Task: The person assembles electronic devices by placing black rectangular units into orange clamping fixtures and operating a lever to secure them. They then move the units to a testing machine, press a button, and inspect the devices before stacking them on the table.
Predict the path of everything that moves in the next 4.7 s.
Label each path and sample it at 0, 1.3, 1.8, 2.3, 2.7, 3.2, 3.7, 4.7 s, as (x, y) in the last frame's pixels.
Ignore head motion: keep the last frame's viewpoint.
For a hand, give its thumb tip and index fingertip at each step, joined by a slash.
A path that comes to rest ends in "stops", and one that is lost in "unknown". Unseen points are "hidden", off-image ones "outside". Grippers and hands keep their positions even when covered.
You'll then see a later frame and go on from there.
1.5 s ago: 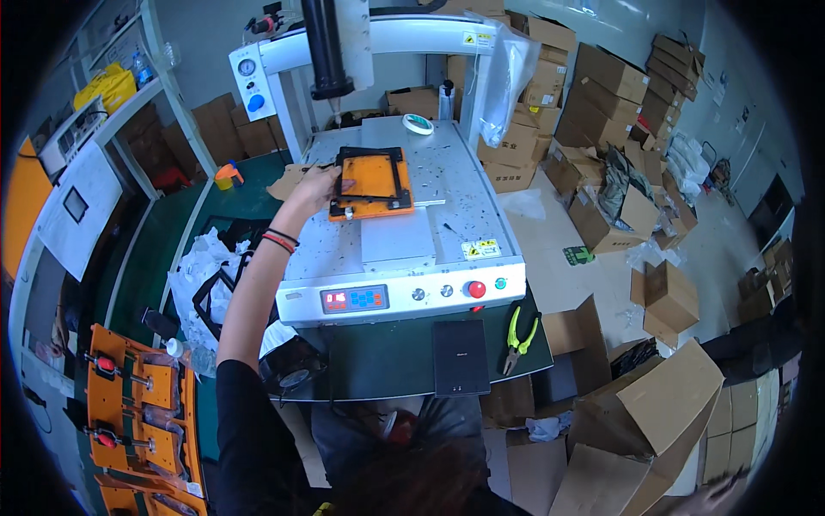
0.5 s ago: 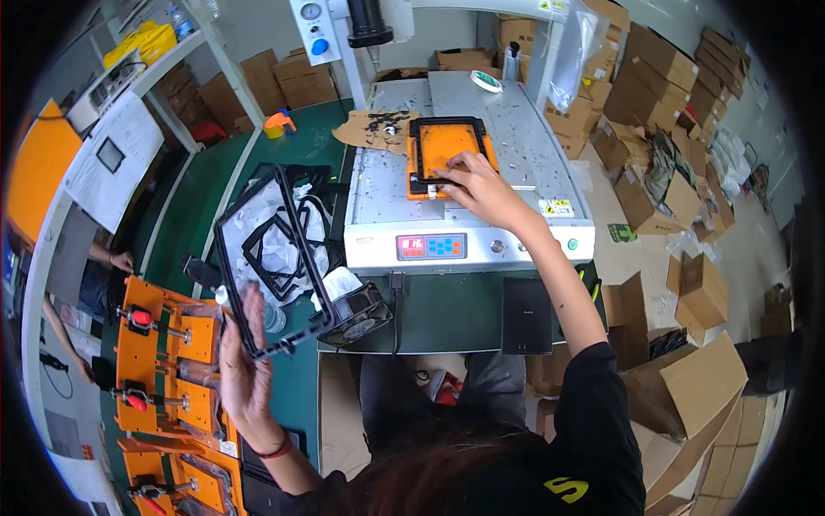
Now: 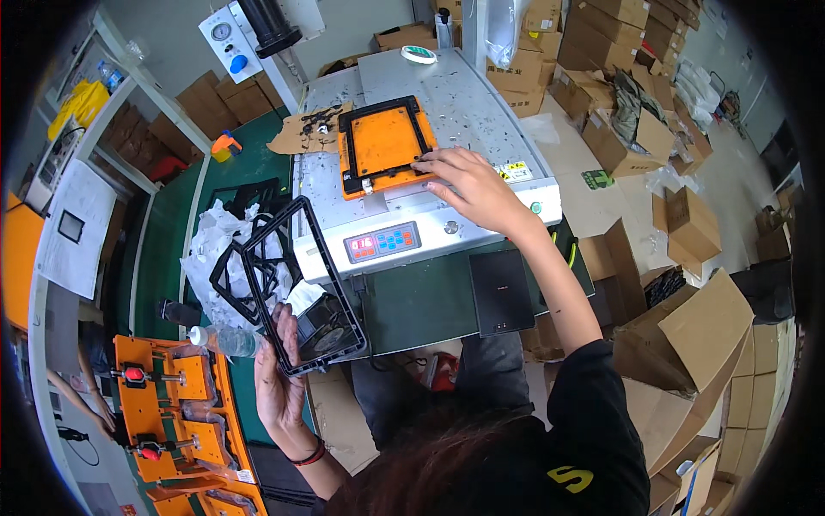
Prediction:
black plastic frame: (303, 286) (453, 314) (400, 362) (373, 359) (381, 338) (404, 334) (406, 333) (383, 349)
black back panel: (501, 292) (501, 292) (501, 292) (503, 289) (517, 291) (412, 328) (410, 330) (383, 351)
black plastic frame: (385, 142) (379, 114) stops
left hand: (261, 341)/(273, 309) (396, 352)/(429, 328) (410, 349)/(438, 316) (373, 350)/(387, 307) (369, 377)/(396, 287) (369, 392)/(408, 317) (403, 346)/(438, 298) (363, 373)/(348, 352)
right hand: (431, 186)/(421, 164) (524, 270)/(419, 228) (483, 302)/(497, 279) (497, 318)/(541, 274) (561, 330)/(510, 302) (437, 395)/(434, 336) (428, 398)/(427, 341) (427, 345)/(413, 323)

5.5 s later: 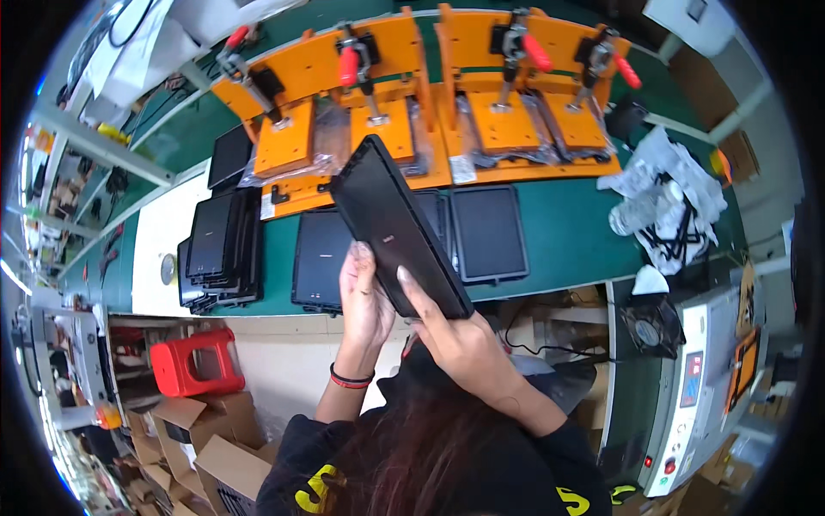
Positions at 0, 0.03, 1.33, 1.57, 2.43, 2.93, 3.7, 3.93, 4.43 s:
black plastic frame: (400, 228) (389, 224) (296, 189) (295, 189) (299, 189) (299, 187) (292, 188) stops
black back panel: (397, 232) (389, 227) (298, 187) hidden hidden hidden hidden hidden hidden
red-handled clamp lever: (237, 37) (237, 37) (237, 37) (237, 37) (237, 37) (237, 37) (244, 93) (227, 113) (247, 99)
left hand: (365, 247)/(379, 231) (357, 246)/(372, 231) (249, 203)/(254, 197) (255, 196)/(263, 190) (236, 207)/(215, 208) (206, 135)/(195, 135) (290, 100)/(298, 93) (301, 176)/(308, 160) (273, 83)/(268, 81)
right hand: (428, 319)/(425, 269) (414, 310)/(403, 265) (283, 202)/(275, 191) (292, 190)/(282, 184) (327, 202)/(306, 185) (318, 202)/(311, 197) (342, 262)/(328, 252) (385, 269)/(369, 258) (423, 293)/(410, 281)

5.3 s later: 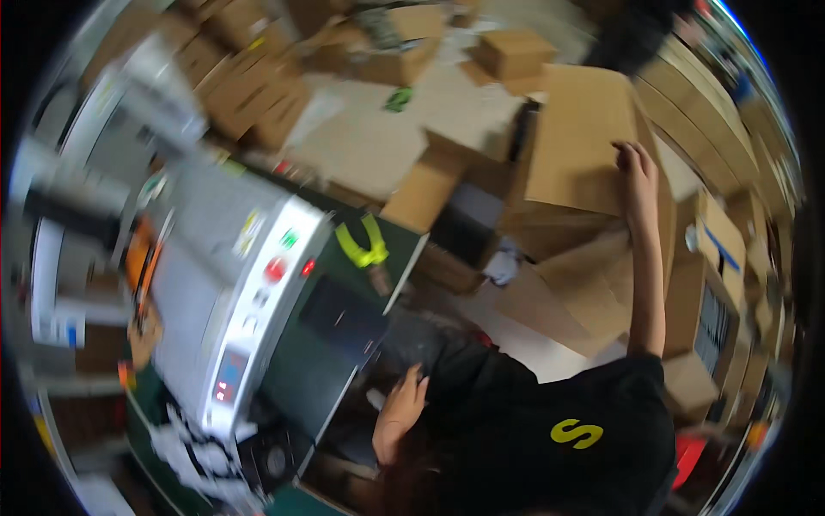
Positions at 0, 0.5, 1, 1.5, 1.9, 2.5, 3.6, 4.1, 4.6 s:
black plastic frame: hidden hidden (627, 221) (352, 316) (311, 464) (330, 337) (338, 181) (327, 193) (328, 199)
left hand: (419, 381)/(410, 367) (393, 355)/(380, 346) (413, 362)/(402, 351) (327, 372)/(299, 333) (269, 497)/(265, 475) (296, 393)/(307, 372) (301, 361)/(306, 356) (364, 350)/(336, 327) (360, 350)/(330, 330)
right hand: (617, 139)/(602, 138) (586, 225)/(593, 219) (636, 211)/(637, 207) (404, 364)/(375, 354) (354, 432)/(326, 435) (403, 336)/(398, 329) (391, 201)/(382, 189) (379, 211)/(371, 201) (378, 216)/(368, 210)

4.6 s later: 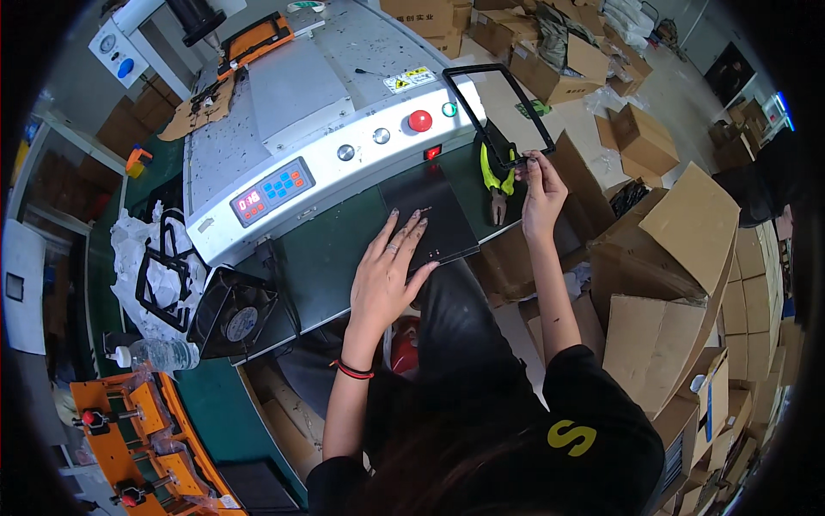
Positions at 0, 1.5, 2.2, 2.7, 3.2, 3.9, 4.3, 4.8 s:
black plastic frame: (254, 41) (254, 41) (254, 41) (254, 41) (254, 41) (250, 68) stops
black plastic frame: (499, 116) (493, 113) (484, 119) (476, 120) stops
left hand: (433, 264)/(422, 222) (369, 239)/(373, 227) (355, 238)/(362, 221) (349, 214)/(318, 176) (219, 99)/(205, 110) (254, 42)/(194, 80) (287, 60)/(203, 68) (289, 61)/(204, 66)
right hand: (532, 161)/(525, 151) (522, 164)/(516, 155) (505, 172)/(499, 163) (510, 173)/(503, 164) (506, 176)/(499, 168) (497, 184)/(491, 174) stops

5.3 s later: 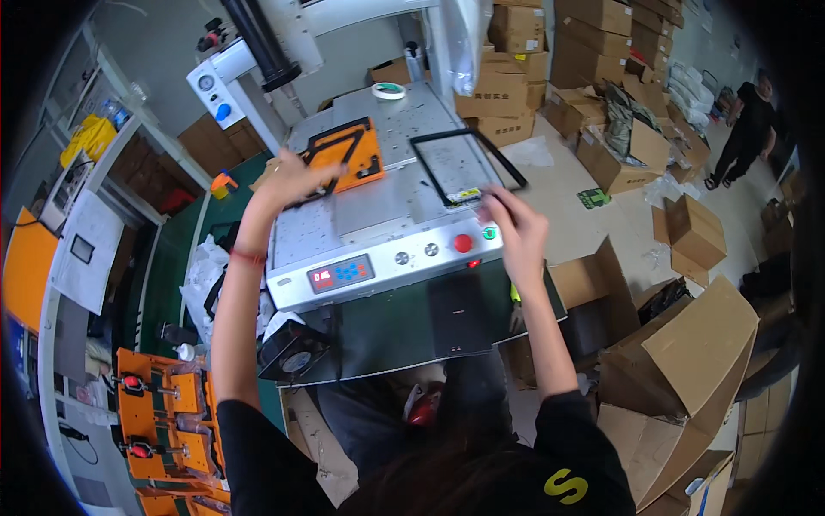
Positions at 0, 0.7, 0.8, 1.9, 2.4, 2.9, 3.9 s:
black plastic frame: (322, 165) (248, 371) (257, 364) (316, 368) (349, 364) (378, 391) (347, 395)
black plastic frame: (467, 166) (358, 171) (359, 172) (354, 173) (349, 159) stops
left hand: (341, 173)/(287, 155) (278, 404)/(215, 367) (286, 402)/(223, 359) (335, 422)/(277, 351) (359, 420)/(307, 342) (398, 449)/(345, 367) (352, 384)/(380, 360)
right hand: (486, 201)/(481, 190) (351, 202)/(356, 200) (352, 199)/(358, 195) (382, 200)/(393, 168) (510, 267)/(509, 234) (417, 371)/(382, 289) (444, 343)/(481, 301)

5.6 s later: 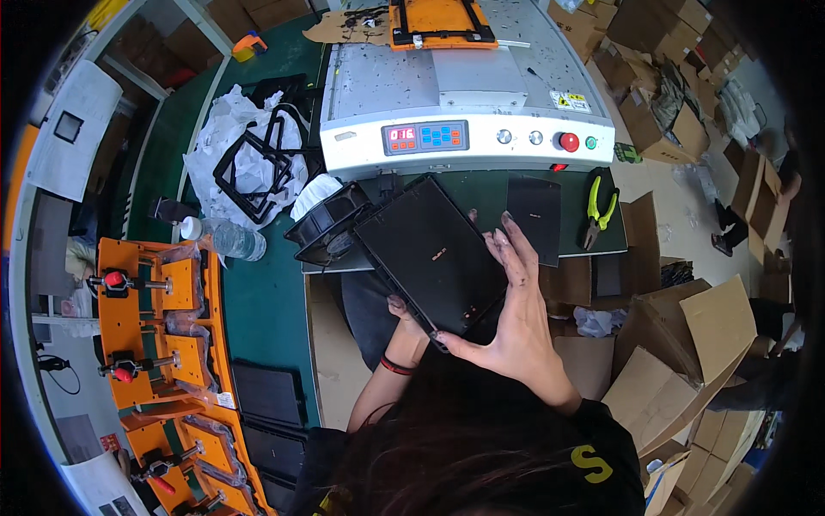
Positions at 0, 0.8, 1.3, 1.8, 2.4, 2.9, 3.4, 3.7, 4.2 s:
black plastic frame: (432, 258) (463, 281) (351, 311) (260, 400) (247, 418) (250, 317) (225, 304) (258, 323) (278, 327)
black back panel: (434, 255) (465, 283) (353, 313) (259, 405) (245, 424) (247, 318) (220, 305) (255, 323) (276, 327)
red-handled clamp lever: (113, 280) (113, 280) (113, 280) (113, 280) (113, 280) (113, 280) (78, 258) (71, 296) (71, 296)
left hand: (405, 256)/(457, 214) (429, 290)/(423, 264) (335, 339)/(315, 320) (227, 413)/(220, 396) (220, 438)/(218, 418) (146, 251)/(132, 231) (67, 229)/(73, 243) (130, 277)/(119, 270) (215, 278)/(214, 281)
right hand: (449, 326)/(507, 230) (499, 255)/(484, 238) (391, 306)/(373, 259) (292, 388)/(268, 351) (313, 427)/(272, 423) (287, 332)/(272, 323) (258, 313)/(247, 312) (291, 336)/(278, 336) (317, 347)/(304, 343)

